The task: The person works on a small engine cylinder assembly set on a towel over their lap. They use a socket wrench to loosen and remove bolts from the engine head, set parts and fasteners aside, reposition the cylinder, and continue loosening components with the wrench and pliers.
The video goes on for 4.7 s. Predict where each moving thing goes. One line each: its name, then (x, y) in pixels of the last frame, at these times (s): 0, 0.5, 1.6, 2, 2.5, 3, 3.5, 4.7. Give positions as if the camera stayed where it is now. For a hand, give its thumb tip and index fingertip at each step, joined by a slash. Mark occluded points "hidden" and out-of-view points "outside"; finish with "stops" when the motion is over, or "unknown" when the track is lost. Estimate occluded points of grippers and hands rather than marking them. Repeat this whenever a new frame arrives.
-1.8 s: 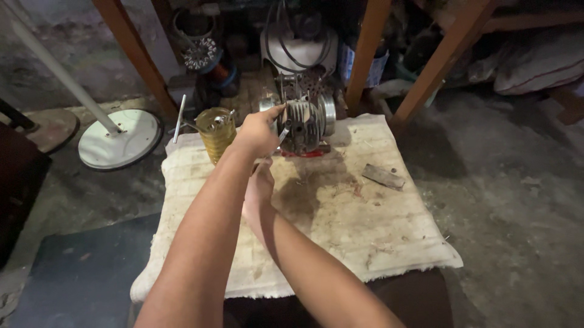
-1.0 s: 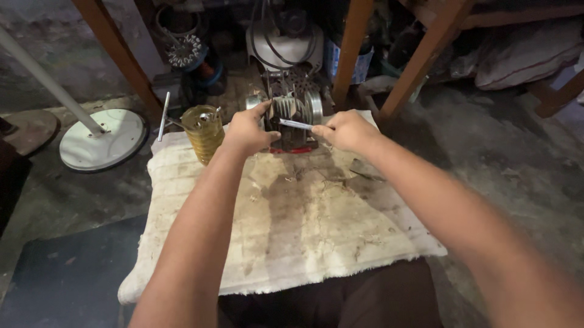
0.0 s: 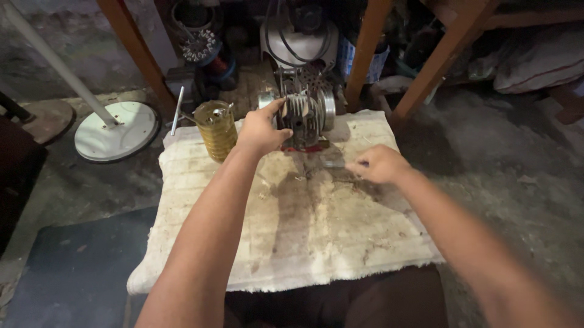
long silver offset wrench: (351, 165) (341, 175) (341, 175) (341, 175) (341, 175) (339, 175) (334, 151) (317, 143)
left hand: (290, 133)/(284, 96) (290, 139)/(285, 100) (290, 143)/(286, 105) (286, 142)/(286, 106) (305, 107)/(298, 93) (303, 97)/(299, 86) (285, 146)/(281, 102) (283, 139)/(284, 104)
right hand: (349, 168)/(360, 170) (293, 124)/(295, 110) (294, 130)/(296, 115) (297, 129)/(298, 115) (295, 127)/(295, 112) (337, 184)/(334, 170) (327, 154)/(335, 153) (313, 144)/(328, 165)

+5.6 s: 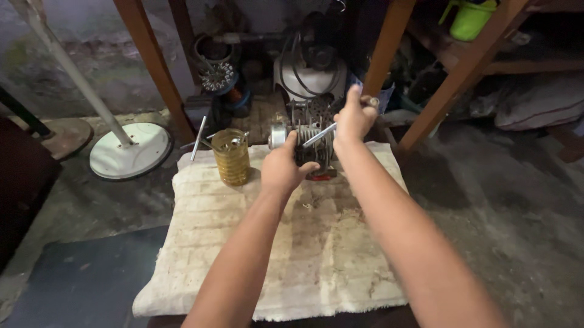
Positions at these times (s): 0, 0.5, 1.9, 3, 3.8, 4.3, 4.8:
long silver offset wrench: (336, 126) (308, 93) (347, 140) (330, 178) (344, 173) (340, 162) (344, 158)
left hand: (317, 169)/(291, 131) (319, 168)/(292, 131) (309, 155)/(293, 131) (300, 158)/(293, 130) (323, 182)/(295, 140) (322, 165)/(294, 128) (322, 165)/(295, 126)
right hand: (360, 84)/(359, 97) (292, 55)/(297, 73) (406, 130)/(377, 138) (333, 179)/(334, 188) (356, 176)/(358, 178) (346, 169)/(348, 170) (350, 163)/(352, 159)

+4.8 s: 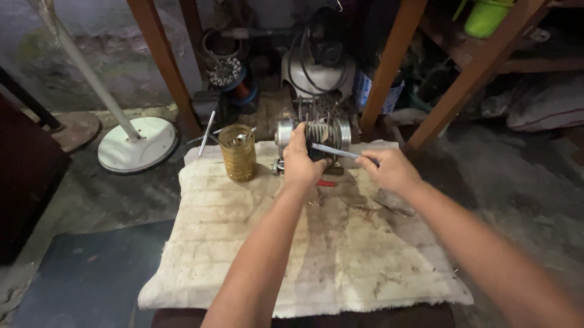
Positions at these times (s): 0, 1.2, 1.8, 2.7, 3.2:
long silver offset wrench: (351, 156) (344, 162) (347, 162) (334, 178) (311, 192)
red-handled pliers: (320, 183) (320, 183) (320, 183) (320, 183) (306, 186)
left hand: (328, 163)/(302, 123) (319, 130)/(316, 126) (313, 132)/(317, 123) (322, 130)/(317, 128) (314, 128)/(311, 131)
right hand: (357, 161)/(359, 158) (340, 167)/(360, 173) (343, 166)/(361, 172) (330, 173)/(336, 182) (313, 175)/(304, 184)

